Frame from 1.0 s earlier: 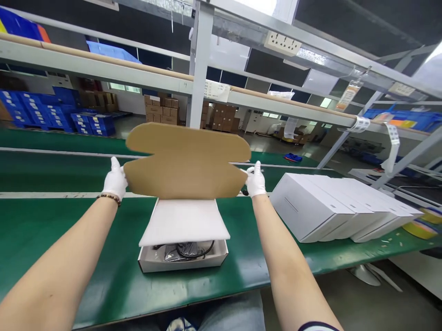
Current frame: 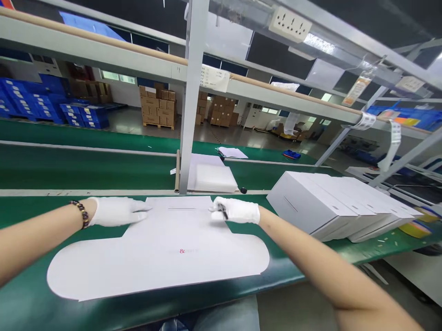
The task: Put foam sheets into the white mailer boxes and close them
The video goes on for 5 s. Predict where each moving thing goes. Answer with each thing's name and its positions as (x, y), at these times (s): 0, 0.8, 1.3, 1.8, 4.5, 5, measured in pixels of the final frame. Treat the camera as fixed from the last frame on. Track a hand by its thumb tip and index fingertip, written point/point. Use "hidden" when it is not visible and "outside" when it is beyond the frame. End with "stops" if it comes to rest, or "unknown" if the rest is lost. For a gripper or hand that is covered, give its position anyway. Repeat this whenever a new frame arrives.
black pen: hidden (189, 221) (217, 233) (211, 232) (208, 161) (238, 188)
white mailer box: (176, 234) (174, 209) (174, 219) (175, 210) (161, 227) (159, 225)
left hand: (151, 220)/(157, 210) (167, 234)/(173, 211) (146, 233)/(126, 212) (146, 235)/(143, 226) unknown

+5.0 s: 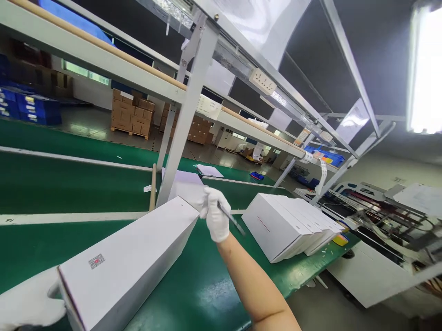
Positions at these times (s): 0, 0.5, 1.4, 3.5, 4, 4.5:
black pen: (229, 216) (209, 252) (213, 218) hidden hidden (198, 250)
white mailer box: (131, 267) (244, 238) (265, 230) stops
white foam sheet: (198, 198) (198, 198) (196, 197) hidden (189, 211) (193, 214)
right hand: (207, 194)/(197, 197) (213, 243)/(212, 233) (213, 206)/(210, 207) unknown

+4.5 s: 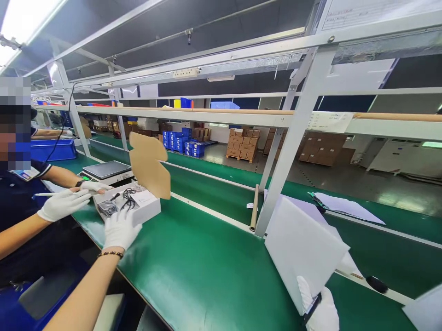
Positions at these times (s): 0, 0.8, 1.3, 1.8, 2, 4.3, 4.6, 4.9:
black pen: (312, 309) outside outside (255, 330) (259, 310) (280, 302) outside (272, 290)
white mailer box: (129, 204) (216, 271) (224, 294) (221, 289) (221, 289) (237, 293) (234, 299) (244, 257)
white foam sheet: (303, 250) (348, 277) (234, 250) (224, 278) (226, 278) hidden hidden hidden
left hand: (142, 222)/(136, 214) (210, 266)/(213, 263) (222, 289)/(218, 288) (221, 263)/(220, 239) (228, 266)/(227, 242) (214, 271)/(223, 251) (204, 310)/(218, 265) (228, 277)/(237, 249)
right hand: (299, 277)/(304, 282) outside/(342, 323) (287, 301)/(270, 284) (239, 318)/(244, 276) (246, 302)/(256, 264) (264, 311)/(260, 278) outside (263, 316)/(265, 279)

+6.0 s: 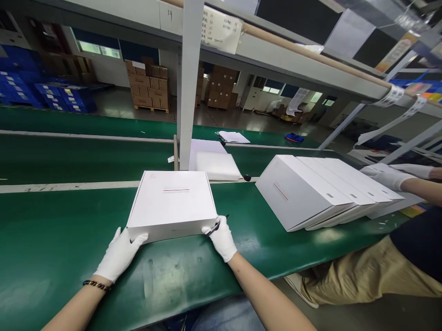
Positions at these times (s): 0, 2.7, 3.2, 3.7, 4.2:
black pen: (215, 226) (230, 166) (238, 171) (237, 226) (283, 195)
white mailer box: (173, 205) (159, 238) (157, 238) (260, 206) (276, 196)
right hand: (205, 229)/(214, 223) (210, 170)/(216, 184) (221, 162)/(222, 177) (231, 220)/(241, 204) (278, 189)/(286, 187)

